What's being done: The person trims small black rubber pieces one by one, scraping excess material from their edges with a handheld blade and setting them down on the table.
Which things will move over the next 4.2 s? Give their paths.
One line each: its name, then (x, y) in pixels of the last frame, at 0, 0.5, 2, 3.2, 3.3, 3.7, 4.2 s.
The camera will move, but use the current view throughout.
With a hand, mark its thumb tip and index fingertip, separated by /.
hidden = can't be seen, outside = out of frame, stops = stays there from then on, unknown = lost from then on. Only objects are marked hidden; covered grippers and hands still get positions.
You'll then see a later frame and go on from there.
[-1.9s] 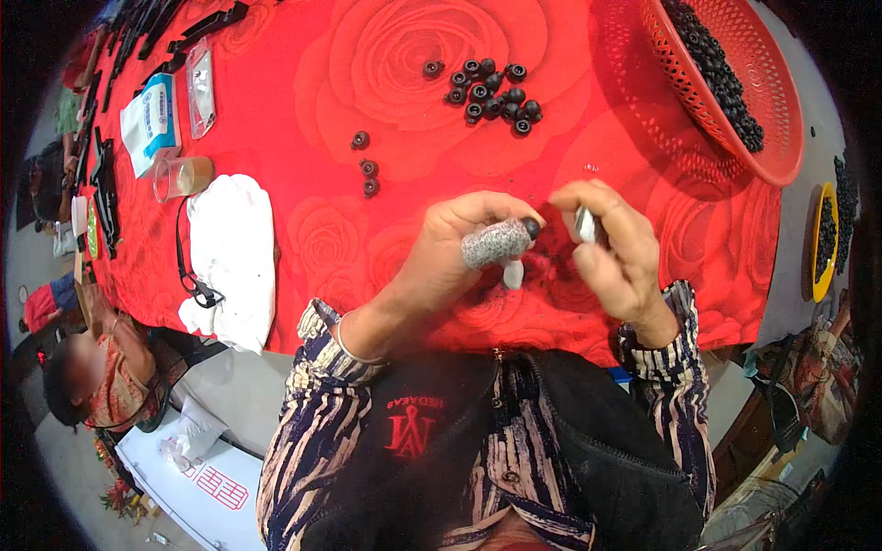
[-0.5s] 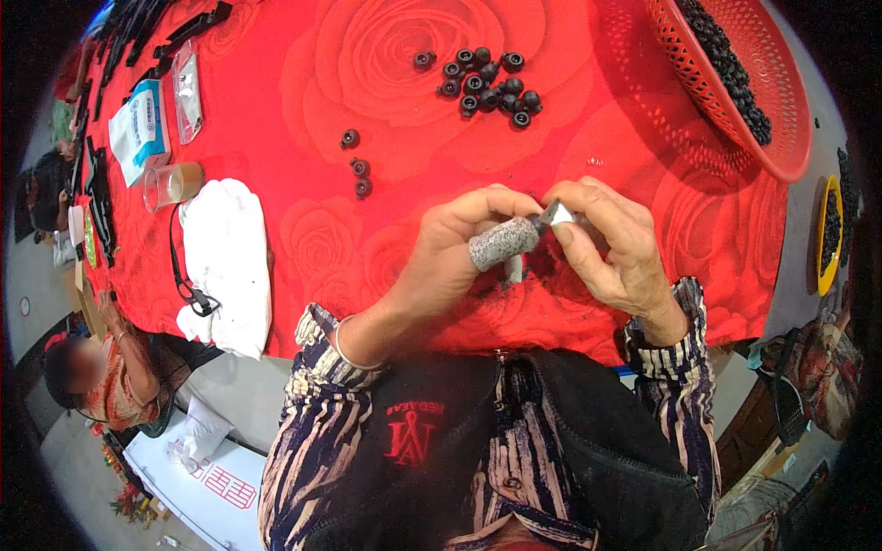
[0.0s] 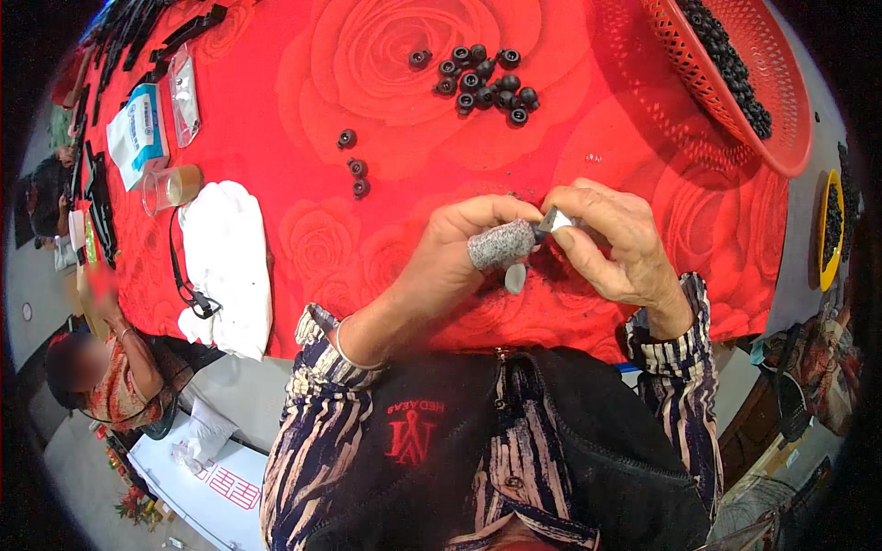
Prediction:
small metal trimming blade: (555, 220) (558, 251) (567, 200) (589, 254) (588, 256) (614, 244) (578, 199)
round black rubber piece: (535, 231) (538, 242) hidden (407, 152) stops
round black rubber piece: (464, 103) (464, 103) (467, 99) (559, 251) (558, 245) (545, 215) (543, 214)
left hand: (521, 231)/(538, 221) (519, 233)/(537, 226) (466, 116)/(455, 93) (533, 236)/(552, 246) (533, 245)/(553, 257) (531, 220)/(549, 208) (538, 230)/(550, 203)
right hand: (564, 229)/(552, 206) (544, 252)/(545, 214) (552, 193)/(559, 182) (552, 265)/(548, 233) (551, 261)/(550, 226) (565, 236)/(567, 200) (581, 215)/(571, 181)

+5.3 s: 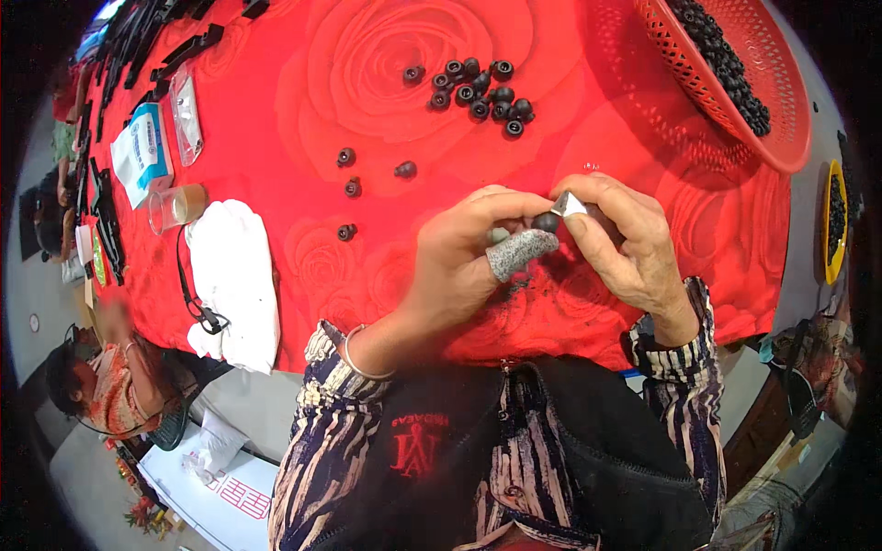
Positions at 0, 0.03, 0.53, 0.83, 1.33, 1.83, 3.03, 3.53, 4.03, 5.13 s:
small metal trimming blade: (569, 205) (571, 204) (574, 207) (569, 209) (568, 209) (571, 204) (571, 204) (575, 206) (579, 225) (604, 249)
round black rubber piece: (546, 223) (545, 224) (543, 222) (543, 222) (543, 219) (546, 214) (543, 217) (539, 214) (547, 224) (559, 238)
left hand: (542, 241)/(548, 209) (541, 241)/(547, 208) (542, 247)/(541, 202) (542, 247)/(546, 205) (541, 246)/(546, 205) (539, 232)/(552, 206) (540, 233)/(553, 206) (539, 244)/(541, 203) (544, 248)/(548, 206) (537, 244)/(563, 221)
right hand: (572, 219)/(564, 197) (572, 217)/(565, 197) (573, 220)/(566, 195) (569, 223)/(562, 198) (570, 224)/(566, 198) (569, 218)/(567, 193) (573, 218)/(569, 192) (571, 218)/(570, 189) (571, 234)/(568, 198) (573, 253)/(565, 229)

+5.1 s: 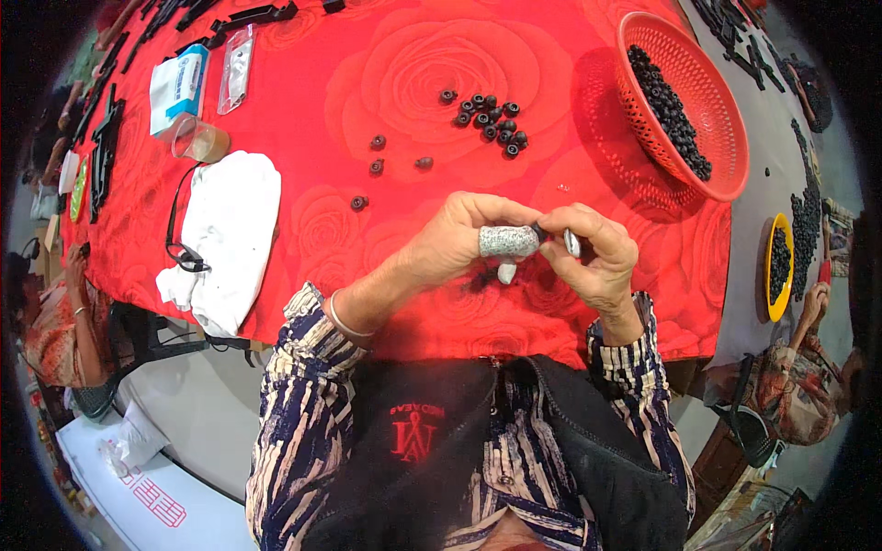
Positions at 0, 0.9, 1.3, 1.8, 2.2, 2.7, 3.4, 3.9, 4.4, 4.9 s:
small metal trimming blade: (572, 244) (571, 282) (603, 268) (615, 270) (603, 211) (596, 215) (586, 216) (583, 218) (576, 219) (573, 222)
round black rubber piece: (537, 233) (544, 252) (573, 227) (591, 224) (584, 214) (583, 209) (580, 213) (579, 212) (572, 212) (571, 217)
left hand: (521, 233)/(541, 221) (529, 257)/(540, 232) (544, 238)/(558, 208) (559, 242)/(572, 218) (558, 244)/(571, 212) (559, 244)/(572, 207) (554, 242)/(569, 212) (555, 239)/(568, 212) (545, 227)/(560, 218) (541, 230)/(559, 221)
right hand: (546, 249)/(544, 223) (553, 250)/(551, 242) (572, 229)/(580, 218) (585, 239)/(595, 223) (602, 225)/(599, 183) (594, 227)/(599, 193) (589, 230)/(591, 195) (586, 230)/(587, 199) (580, 230)/(578, 205) (577, 232)/(575, 211)

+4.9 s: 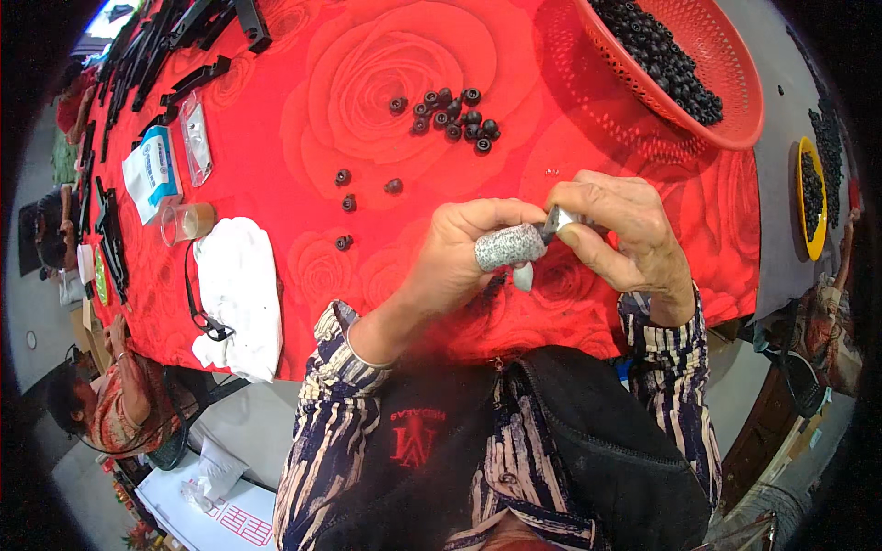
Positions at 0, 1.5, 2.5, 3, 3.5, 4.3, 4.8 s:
small metal trimming blade: (560, 219) (577, 250) (559, 236) (558, 233) (544, 270) (551, 274) (552, 261)
round black rubber piece: (393, 186) (393, 186) (402, 185) (418, 175) (507, 238) (514, 246) (404, 183)
round black rubber piece: (542, 233) (542, 232) hidden hidden (350, 209) stops
left hand: (522, 239)/(544, 219) (522, 219)/(545, 218) (390, 191)/(384, 177) (416, 193)/(413, 170) (488, 245)/(507, 222) (495, 248)/(518, 231) (408, 194)/(397, 177)
right hand: (567, 229)/(558, 207) (544, 243)/(553, 221) (541, 223)/(551, 212) (541, 231)/(546, 210) (519, 251)/(511, 224) (519, 259)/(520, 229) (521, 243)/(529, 227)

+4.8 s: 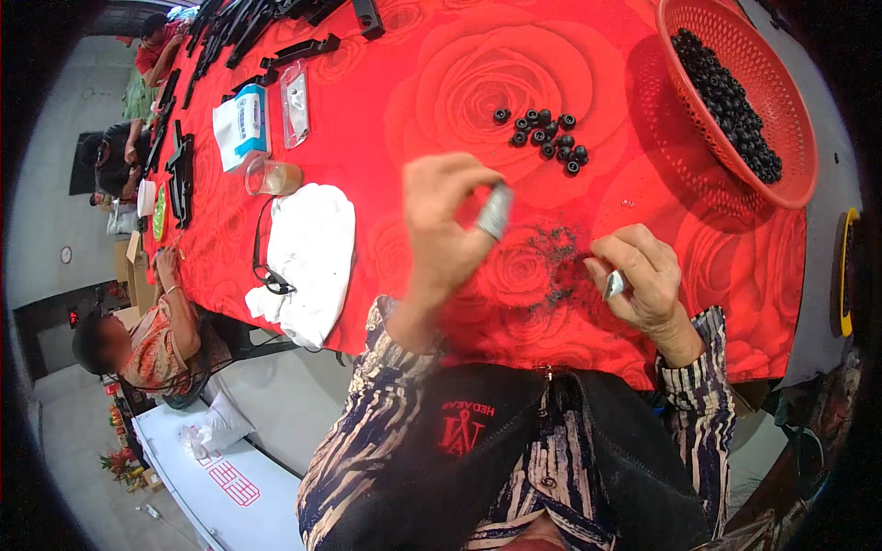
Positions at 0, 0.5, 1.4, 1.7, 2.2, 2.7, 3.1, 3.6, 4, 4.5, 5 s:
small metal trimming blade: (615, 284) (604, 272) (617, 255) (617, 271) (603, 293) (617, 299) (629, 306) (618, 251) (609, 251) stops
round black rubber piece: (499, 186) (443, 189) stops
round black rubber piece: (572, 168) (572, 168) (578, 198) (589, 240) (584, 279) (592, 272) (589, 267) (586, 258) stops
left hand: (496, 198)/(491, 180) (448, 199)/(432, 173) (566, 208)/(567, 188) (574, 235)/(583, 227) (573, 271)/(584, 265) (575, 265)/(591, 259) (581, 277)/(591, 257) stops
right hand: (590, 263)/(600, 248) (585, 258)/(592, 244) (596, 244)/(602, 220) (591, 258)/(597, 226) (580, 291)/(582, 256) (583, 283)/(596, 253) (591, 290)/(602, 259) (617, 263)/(615, 232) (608, 263)/(609, 233) stops

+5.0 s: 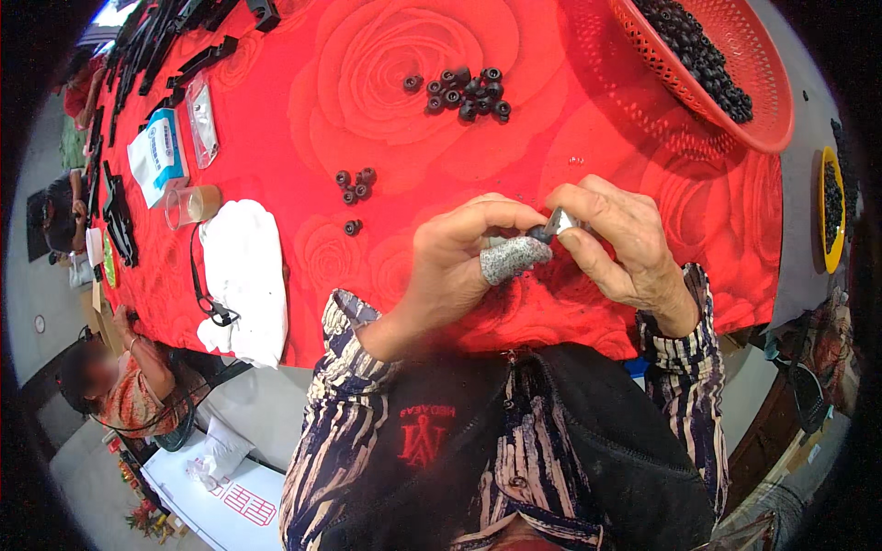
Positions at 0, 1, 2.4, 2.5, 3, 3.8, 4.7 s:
small metal trimming blade: (561, 222) (563, 234) (555, 211) (554, 212) (561, 214) (573, 251) (552, 216)
round black rubber piece: (539, 234) (516, 212) (533, 222) (532, 222) (532, 220) (540, 222) hidden
left hand: (538, 258)/(539, 225) (503, 220)/(515, 205) (530, 241)/(531, 209) (529, 242)/(530, 211) (524, 232)/(525, 208) (522, 219)/(536, 217) (433, 116)/(426, 95)
right hand: (565, 232)/(560, 204) (569, 243)/(556, 221) (561, 221)/(552, 197) (562, 221)/(552, 200) (561, 234)/(559, 200) (542, 245)/(555, 227) (550, 223)/(551, 200)

